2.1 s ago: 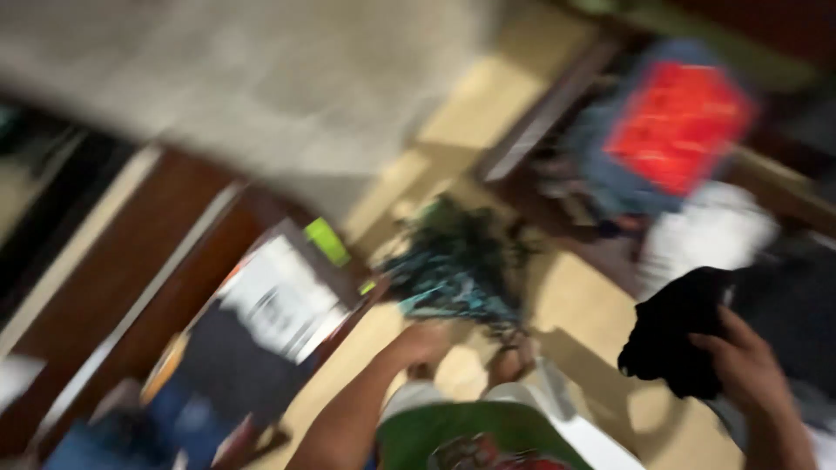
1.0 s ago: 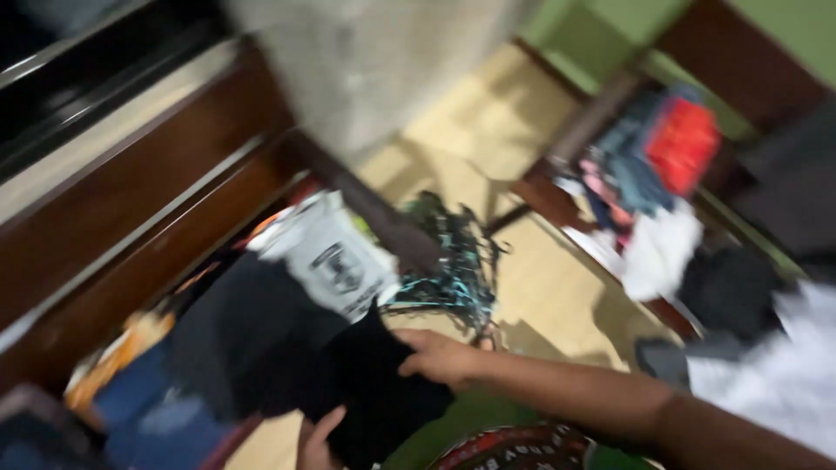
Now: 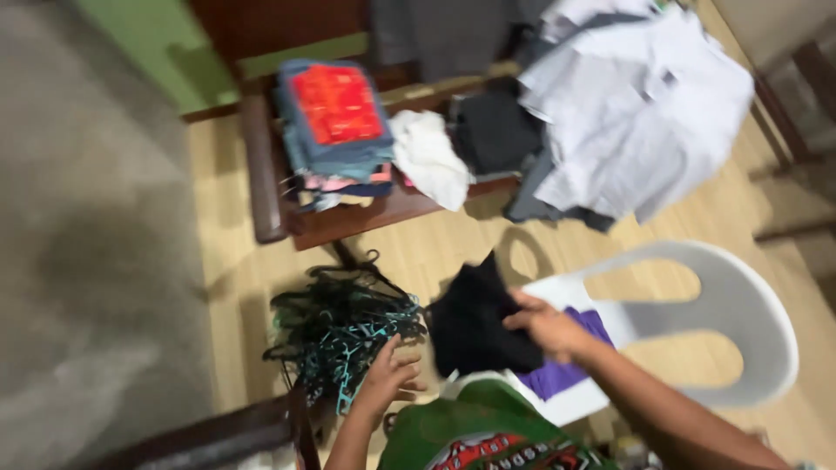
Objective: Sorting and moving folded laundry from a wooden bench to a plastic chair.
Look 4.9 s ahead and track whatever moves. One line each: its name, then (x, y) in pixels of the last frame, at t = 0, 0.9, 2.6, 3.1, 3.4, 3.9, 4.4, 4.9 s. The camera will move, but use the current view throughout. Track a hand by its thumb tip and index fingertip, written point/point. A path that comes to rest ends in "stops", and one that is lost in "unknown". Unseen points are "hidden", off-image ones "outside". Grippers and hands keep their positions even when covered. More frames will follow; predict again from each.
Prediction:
plain black folded garment: (481, 324) (574, 266) hidden (546, 270) stops
red floral folded cloth: (336, 103) (336, 103) (311, 35) (484, 201) (562, 354) outside outside (668, 461)
left hand: (412, 366)/(393, 336) (354, 312)/(347, 293) unknown
right hand: (509, 322)/(495, 294) (581, 325)/(590, 318) (346, 66)/(340, 49) (491, 215)/(489, 195) (549, 379)/(561, 359) outside (566, 469)/outside (549, 347)/(552, 336)

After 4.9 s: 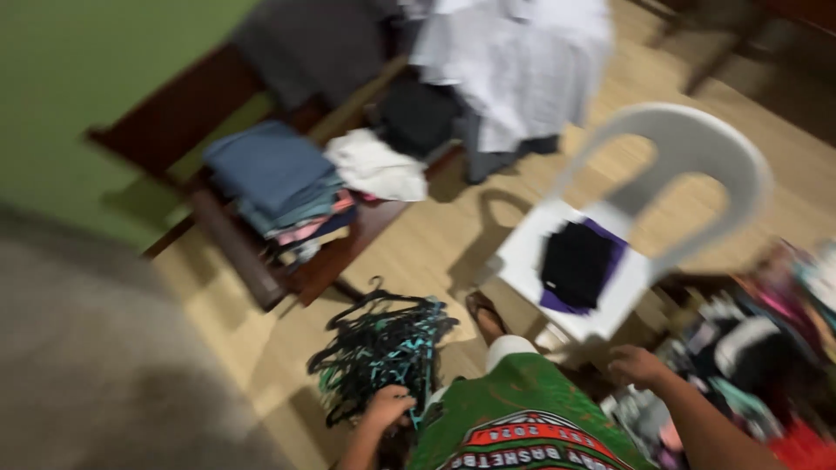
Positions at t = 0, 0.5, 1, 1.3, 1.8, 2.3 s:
dark blue folded garment: (270, 167) (270, 167) (270, 167) (246, 166) (229, 166) (221, 136)
left hand: (418, 398)/(411, 389) (370, 312)/(365, 308) (349, 327)/(345, 327) (251, 213)/(232, 227) (229, 211)/(218, 224) (265, 276)/(254, 280)
right hand: (607, 361)/(606, 347) (421, 225)/(417, 217) (301, 177)/(308, 159) (297, 169)/(301, 154) (270, 152)/(280, 156) (252, 140)/(246, 123)

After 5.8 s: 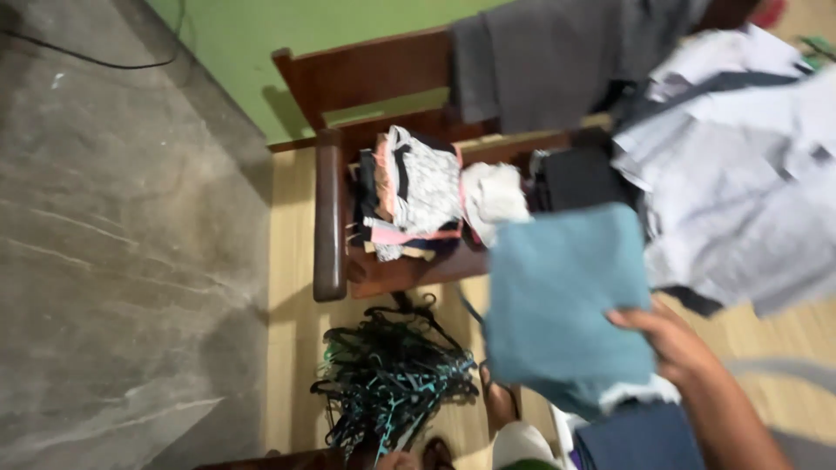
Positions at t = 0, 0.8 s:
teal folded drawstring garment: (568, 303) (653, 387)
right hand: (622, 321)/(609, 298) outside

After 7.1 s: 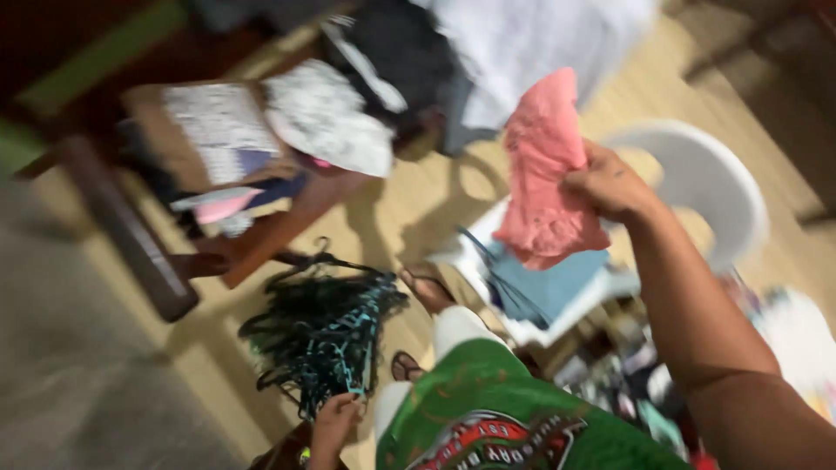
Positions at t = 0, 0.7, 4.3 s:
coral pink folded garment: (546, 176) (663, 247) hidden
brown folded shorts: (163, 141) (163, 141) (206, 108)
left hand: (355, 397)/(350, 392) (386, 363)/(381, 355) (346, 319)/(341, 314)
right hand: (571, 180)/(558, 148) (664, 269)/(673, 246) (206, 113)/(198, 97)

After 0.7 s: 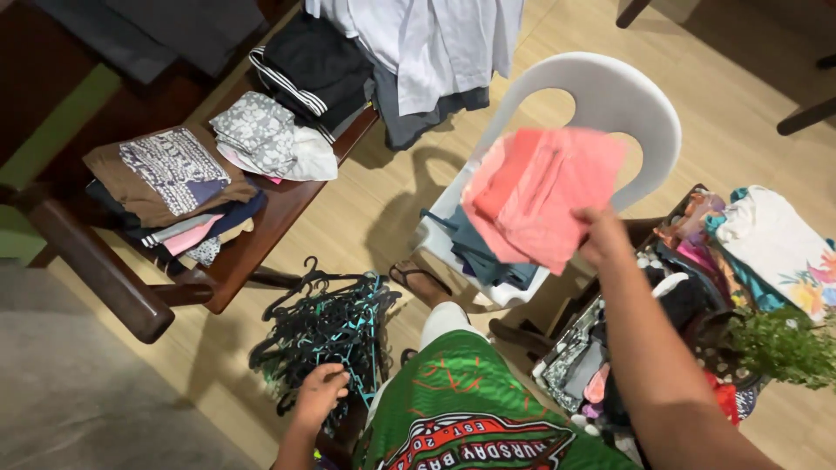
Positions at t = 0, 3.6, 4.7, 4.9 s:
coral pink folded garment: (546, 196) hidden (495, 238) (495, 238)
brown folded shorts: (137, 189) (125, 179) (288, 280) (345, 298)
left hand: (347, 375)/(343, 370) (302, 344)/(299, 342) (254, 320)/(273, 285) (289, 322)/(314, 294)
right hand: (570, 217)/(574, 194) (105, 181)/(96, 167) (339, 189)/(329, 186) (403, 240)/(383, 256)

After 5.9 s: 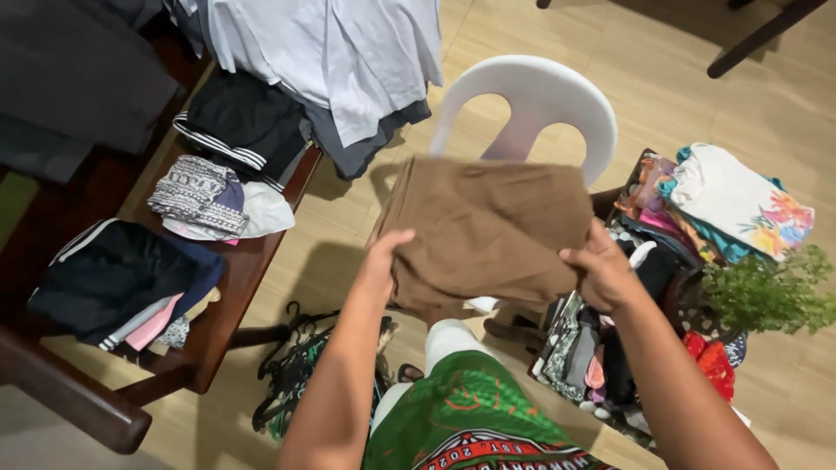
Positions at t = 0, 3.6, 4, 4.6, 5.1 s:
brown folded shorts: (486, 235) (304, 360) stops
black shorts with white piping: (111, 281) (366, 236) (364, 273) (397, 332) (374, 351)
right hand: (564, 255)/(563, 208) (365, 234)/(344, 221) (358, 277)/(341, 253) (413, 316)/(396, 296) (384, 318)/(368, 300)

